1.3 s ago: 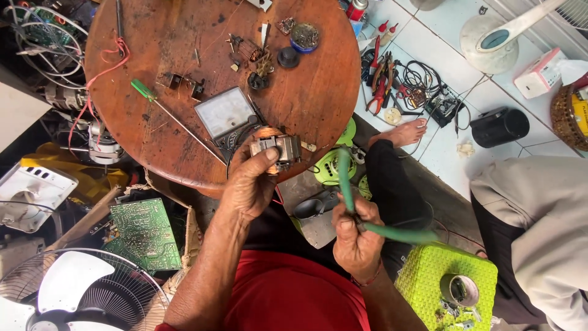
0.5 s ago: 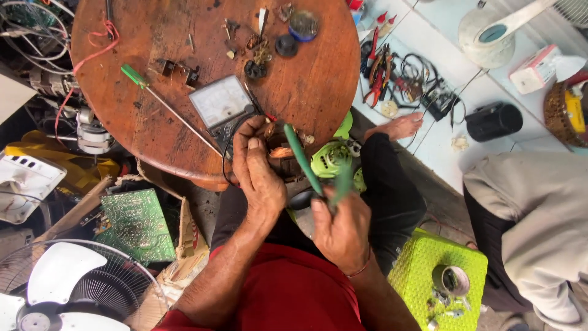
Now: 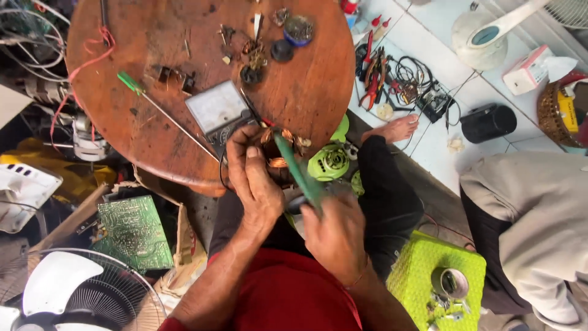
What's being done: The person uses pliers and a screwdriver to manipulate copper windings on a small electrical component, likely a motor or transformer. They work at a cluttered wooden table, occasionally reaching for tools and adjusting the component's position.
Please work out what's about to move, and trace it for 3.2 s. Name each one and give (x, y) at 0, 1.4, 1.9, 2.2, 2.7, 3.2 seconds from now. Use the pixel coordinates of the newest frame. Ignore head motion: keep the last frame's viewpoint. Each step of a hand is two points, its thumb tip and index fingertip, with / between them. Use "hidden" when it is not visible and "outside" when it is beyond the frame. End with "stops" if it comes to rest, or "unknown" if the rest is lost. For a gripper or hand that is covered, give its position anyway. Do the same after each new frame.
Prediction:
motor stator with copper windings: (276, 154) (279, 155) (285, 158) (292, 169) (295, 176) (298, 177)
green-handled pliers: (306, 184) (350, 261) (406, 260) (370, 260) (362, 259) (405, 257)
left hand: (249, 147)/(255, 128) (249, 149)/(258, 136) (255, 145)/(269, 133) (264, 149)/(276, 135) (267, 156)/(278, 140) (272, 157)/(286, 143)
right hand: (329, 219)/(331, 232) (333, 233)/(329, 226) (360, 238)/(363, 209) (323, 236)/(343, 216) (323, 237)/(333, 217) (355, 227)/(367, 211)

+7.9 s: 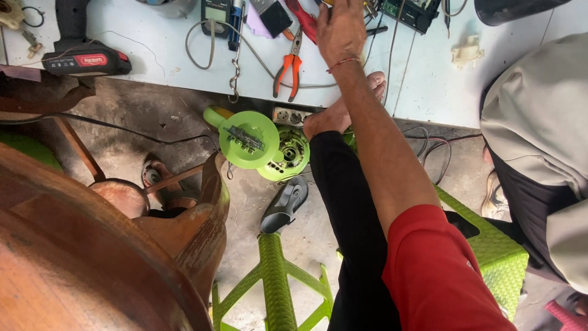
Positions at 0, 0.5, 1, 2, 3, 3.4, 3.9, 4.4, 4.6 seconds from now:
large black-handled screwdriver: hidden hidden (299, 297) outside outside outside outside outside outside
right hand: (319, 9)/outside (359, 32)/(363, 8) outside/(300, 303) outside outside outside outside outside outside

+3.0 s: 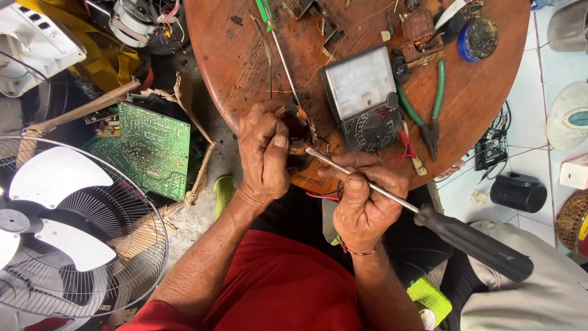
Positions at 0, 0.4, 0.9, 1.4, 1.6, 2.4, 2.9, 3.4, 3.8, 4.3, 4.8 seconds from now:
motor stator with copper windings: (292, 138) (294, 138) (292, 136) (292, 127) (291, 128) (292, 126) (289, 123) stops
large black-handled screwdriver: (423, 215) (420, 214) (417, 203) (433, 182) (430, 183) (415, 207) (388, 229) (343, 248) (391, 210) (431, 162) (446, 128)
left hand: (281, 135)/(284, 146) (305, 166)/(290, 148) (319, 159)/(309, 147) (315, 153)/(305, 143) (315, 151)/(306, 141) (313, 147)/(310, 141) (314, 138)/(307, 128) (313, 125)/(301, 117) (314, 135)/(302, 114) (313, 122)/(303, 114) (315, 138)/(306, 122)
right hand: (356, 173)/(361, 172) (338, 170)/(354, 167) (345, 156)/(349, 161) (353, 148)/(347, 156) (347, 149)/(343, 156) (336, 165)/(342, 162) (329, 166)/(337, 164) (317, 166)/(311, 144) (330, 153)/(335, 145) (347, 127)/(343, 133) (354, 117)/(347, 122)

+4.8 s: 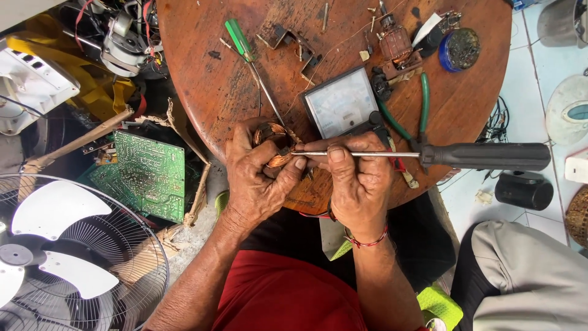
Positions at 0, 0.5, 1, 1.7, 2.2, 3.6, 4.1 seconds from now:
large black-handled screwdriver: (423, 154) (422, 145) (419, 176) (396, 152) (394, 104) (364, 266) (409, 237)
left hand: (301, 163)/(291, 148) (300, 162)/(287, 153) (300, 161)/(282, 158) (311, 163)/(282, 168) (311, 166)/(290, 164) (307, 164)/(289, 155) (303, 168)/(288, 155)
right hand: (332, 147)/(326, 151) (332, 145)/(324, 148) (324, 155)/(324, 157) (317, 155)/(316, 159) (320, 146)/(327, 149) (316, 189)/(323, 177) (332, 181)/(331, 179)

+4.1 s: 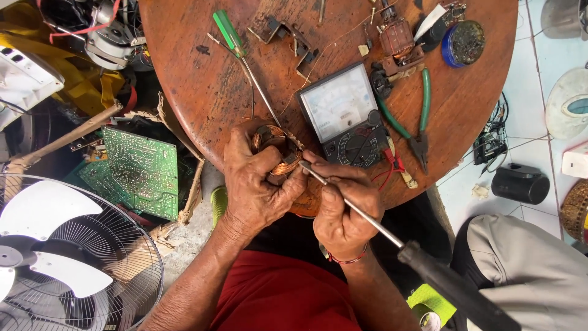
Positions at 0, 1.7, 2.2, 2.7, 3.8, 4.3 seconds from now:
motor stator with copper windings: (277, 152) (297, 171) (299, 172) (294, 174) (289, 187) (273, 198)
large black-handled screwdriver: (406, 249) hidden hidden outside (328, 245) (327, 244)
left hand: (296, 172)/(281, 158) (320, 183)/(283, 148) (317, 188)/(295, 142) (298, 173)/(296, 149) (302, 198)/(299, 158) (286, 215)/(283, 176)

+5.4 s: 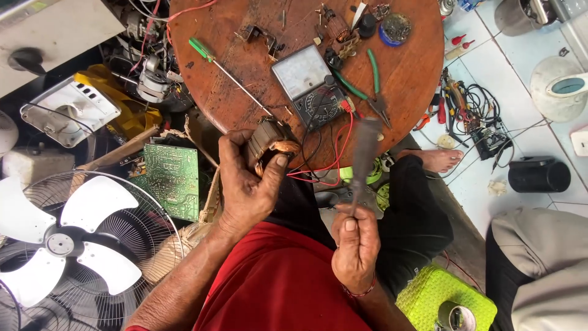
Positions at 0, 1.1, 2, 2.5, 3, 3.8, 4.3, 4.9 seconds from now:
motor stator with copper windings: (270, 147) (293, 143) (299, 151) (297, 150) (303, 140) (311, 142) (313, 165) (310, 168)
large black-handled screwdriver: (356, 188) hidden hidden (326, 200) (366, 211) (498, 251) (473, 236) (469, 243)
left hand: (280, 156)/(254, 137) (301, 159)/(269, 136) (304, 163)/(274, 141) (304, 165)/(273, 143) (312, 156)/(280, 132) (309, 155)/(296, 126) (308, 177)/(309, 140) (317, 175)/(312, 143)
right hand: (346, 220)/(333, 208) (360, 258)/(343, 252) (377, 256)/(376, 255) (342, 240)/(336, 235) (363, 234)/(357, 226) (426, 227)/(418, 211) (400, 212)/(395, 196) (393, 207)/(386, 199)

